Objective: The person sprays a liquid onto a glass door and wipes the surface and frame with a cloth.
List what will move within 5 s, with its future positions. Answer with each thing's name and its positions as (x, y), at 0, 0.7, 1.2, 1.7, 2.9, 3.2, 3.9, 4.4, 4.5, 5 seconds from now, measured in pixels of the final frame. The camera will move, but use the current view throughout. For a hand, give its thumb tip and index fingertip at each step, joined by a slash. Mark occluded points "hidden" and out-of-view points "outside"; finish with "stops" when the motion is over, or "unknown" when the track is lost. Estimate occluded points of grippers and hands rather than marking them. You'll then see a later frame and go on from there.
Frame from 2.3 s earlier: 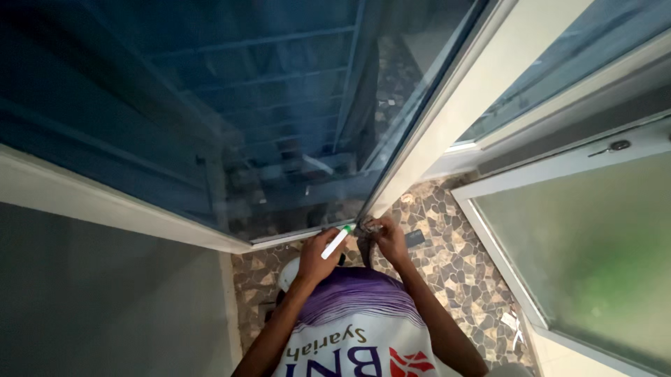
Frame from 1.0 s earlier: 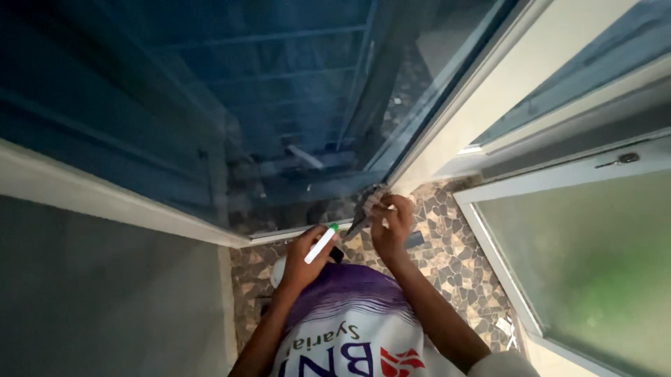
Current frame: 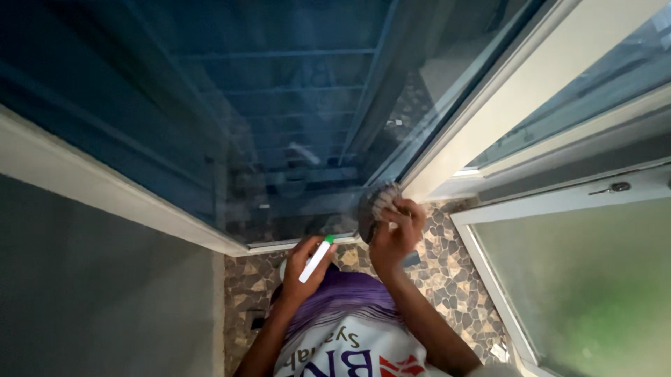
white spray bottle with green nozzle: (316, 260) (294, 263) (276, 261) (251, 261) (246, 263) (259, 253) (276, 252) (278, 259) (274, 257) (254, 255)
checkered cloth: (380, 205) (367, 192) (373, 191) (329, 218) (335, 188) (332, 203) (311, 208) (310, 222) (319, 216) (343, 205)
left hand: (334, 248)/(329, 242) (312, 247)/(312, 242) (292, 244)/(291, 240) (269, 243)/(270, 242) (262, 242)/(263, 240) (278, 235)/(275, 228) (292, 236)/(282, 220) (302, 249)/(288, 225) (298, 246)/(287, 229) (277, 240)/(269, 235)
right hand: (383, 212)/(385, 214) (367, 204)/(361, 202) (373, 196)/(369, 197) (340, 215)/(338, 205) (350, 184)/(345, 177) (349, 197)/(344, 193) (328, 218)/(331, 195) (320, 219)/(315, 205) (333, 215)/(326, 199) (344, 209)/(352, 194)

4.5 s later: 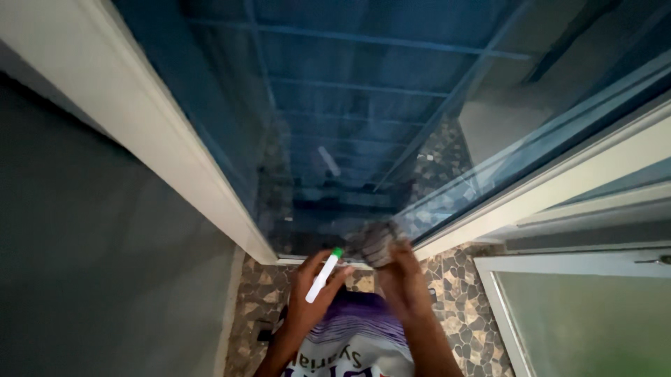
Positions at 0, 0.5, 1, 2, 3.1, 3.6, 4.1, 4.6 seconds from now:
white spray bottle with green nozzle: (323, 276) (305, 270) (278, 281) (274, 285) (268, 283) (256, 288) (236, 289) (247, 273)
checkered cloth: (375, 244) (397, 237) (313, 225) (341, 216) (336, 228) (293, 189) (298, 190) (301, 219)
left hand: (348, 270)/(338, 251) (330, 260)/(322, 253) (297, 260)/(294, 258) (292, 264)/(288, 257) (283, 261)/(280, 263) (269, 265)/(266, 264) (246, 265)/(245, 269) (259, 248)/(256, 258)
right hand: (391, 246)/(383, 229) (399, 242)/(407, 228) (314, 249)/(302, 237) (332, 238)/(326, 224) (333, 247)/(325, 235) (288, 218)/(279, 198) (295, 212)/(284, 199) (308, 234)/(296, 224)

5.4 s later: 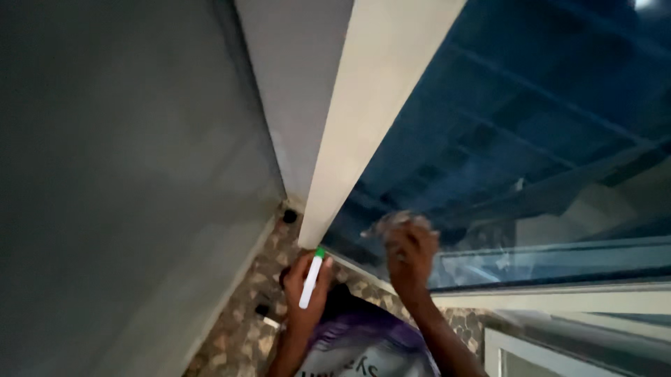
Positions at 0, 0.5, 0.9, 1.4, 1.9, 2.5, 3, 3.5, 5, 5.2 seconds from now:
checkered cloth: (399, 227) (353, 239) (383, 247) (365, 239) (388, 221) (368, 251) (372, 233) (408, 216) (362, 252) (390, 228)
right hand: (389, 239)/(391, 233) (351, 257)/(344, 241) (374, 255)/(380, 245) (354, 259)/(353, 239) (369, 236)/(379, 233) (367, 265)/(369, 256) (353, 238)/(360, 235) (384, 224)/(394, 227) (355, 261)/(355, 255) (374, 239)/(383, 234)

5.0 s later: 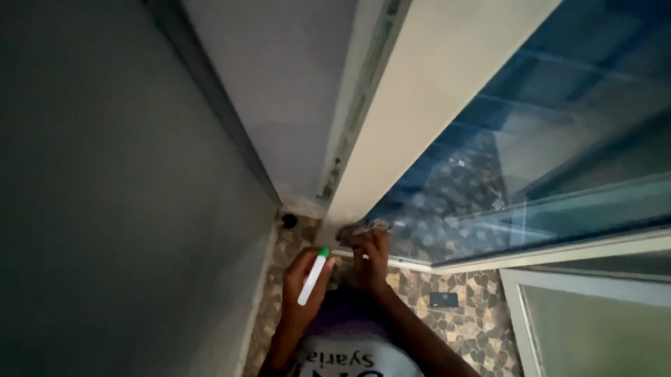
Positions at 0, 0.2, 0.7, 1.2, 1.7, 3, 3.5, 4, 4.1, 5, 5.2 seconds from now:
white spray bottle with green nozzle: (312, 278) (316, 276) (320, 277) (336, 280) (319, 286) (355, 293) (350, 293) (359, 289) (367, 285) (391, 286) (393, 287)
checkered cloth: (362, 231) (383, 204) (374, 236) (392, 237) (351, 203) (433, 245) (386, 238) (388, 231) (403, 246) (461, 242) (434, 252)
left hand: (331, 259)/(328, 253) (335, 259)/(333, 254) (338, 259)/(336, 255) (357, 269)/(352, 268) (339, 269)/(336, 262) (375, 283)/(372, 271) (370, 280)/(366, 274) (381, 277)/(375, 269) (387, 276)/(382, 269) (413, 278)/(407, 269) (413, 280)/(409, 273)
right hand: (357, 242)/(356, 237) (369, 218)/(377, 213) (364, 249)/(365, 244) (388, 248)/(386, 242) (343, 227)/(333, 216) (425, 246)/(431, 245) (379, 251)/(372, 242) (375, 245)/(374, 239) (391, 256)/(387, 247) (439, 246)/(449, 245) (419, 259)/(421, 254)

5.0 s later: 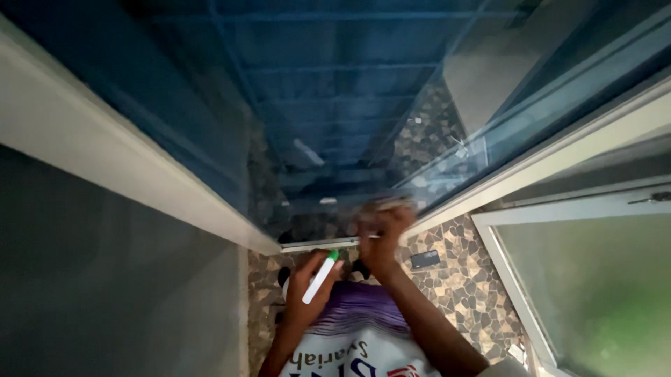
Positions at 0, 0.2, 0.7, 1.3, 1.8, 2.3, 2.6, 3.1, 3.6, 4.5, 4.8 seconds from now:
white spray bottle with green nozzle: (320, 279) (321, 279) (319, 277) (361, 261) (345, 264) (342, 268) (339, 265) (327, 273) (304, 276) (295, 277) (284, 283)
checkered cloth: (382, 213) (373, 227) (354, 219) (390, 232) (424, 218) (411, 235) (384, 232) (393, 244) (346, 243) (367, 244) (321, 237)
left hand: (338, 264)/(334, 256) (339, 266)/(337, 259) (338, 262)/(334, 255) (379, 254)/(376, 250) (365, 254)/(363, 252) (361, 257)/(356, 257) (356, 255)/(352, 254) (341, 264)/(338, 258) (316, 263)/(316, 262) (309, 269)/(307, 263) (295, 273)/(291, 262)
right hand: (364, 223)/(370, 219) (362, 238)/(360, 233) (339, 237)/(340, 227) (378, 246)/(379, 234) (429, 217)/(443, 215) (410, 234)/(411, 232) (377, 236)/(379, 235) (408, 232)/(400, 229) (371, 232)/(359, 230) (379, 232)/(374, 229) (337, 240)/(333, 234)

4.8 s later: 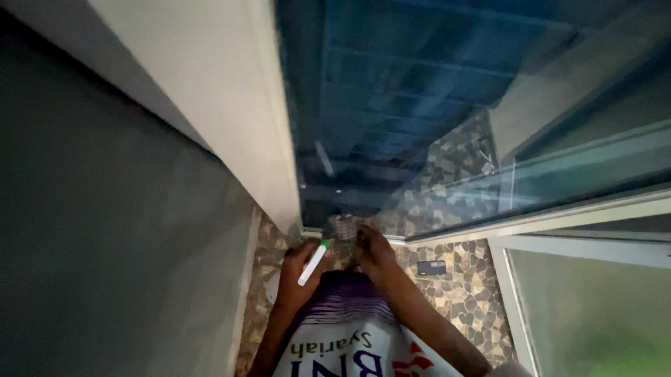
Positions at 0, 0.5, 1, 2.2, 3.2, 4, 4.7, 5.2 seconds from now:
white spray bottle with green nozzle: (312, 264) (308, 261) (304, 259) (300, 259) (315, 257) (323, 257) (327, 260) (345, 254)
checkered cloth: (345, 227) (366, 226) (342, 221) (338, 230) (355, 222) (355, 214) (347, 221) (410, 234)
left hand: (325, 256)/(322, 245) (316, 252)/(317, 249) (308, 253)/(309, 235) (311, 248)/(311, 244) (326, 246)/(327, 240) (332, 247)/(334, 236) (342, 246)/(338, 238) (358, 247)/(357, 240)
right hand: (361, 233)/(357, 226) (384, 220)/(381, 217) (358, 220)/(355, 220) (352, 240)/(353, 228) (370, 219)/(364, 220) (365, 224)/(365, 219) (371, 218)/(366, 218) (431, 231)/(417, 228)

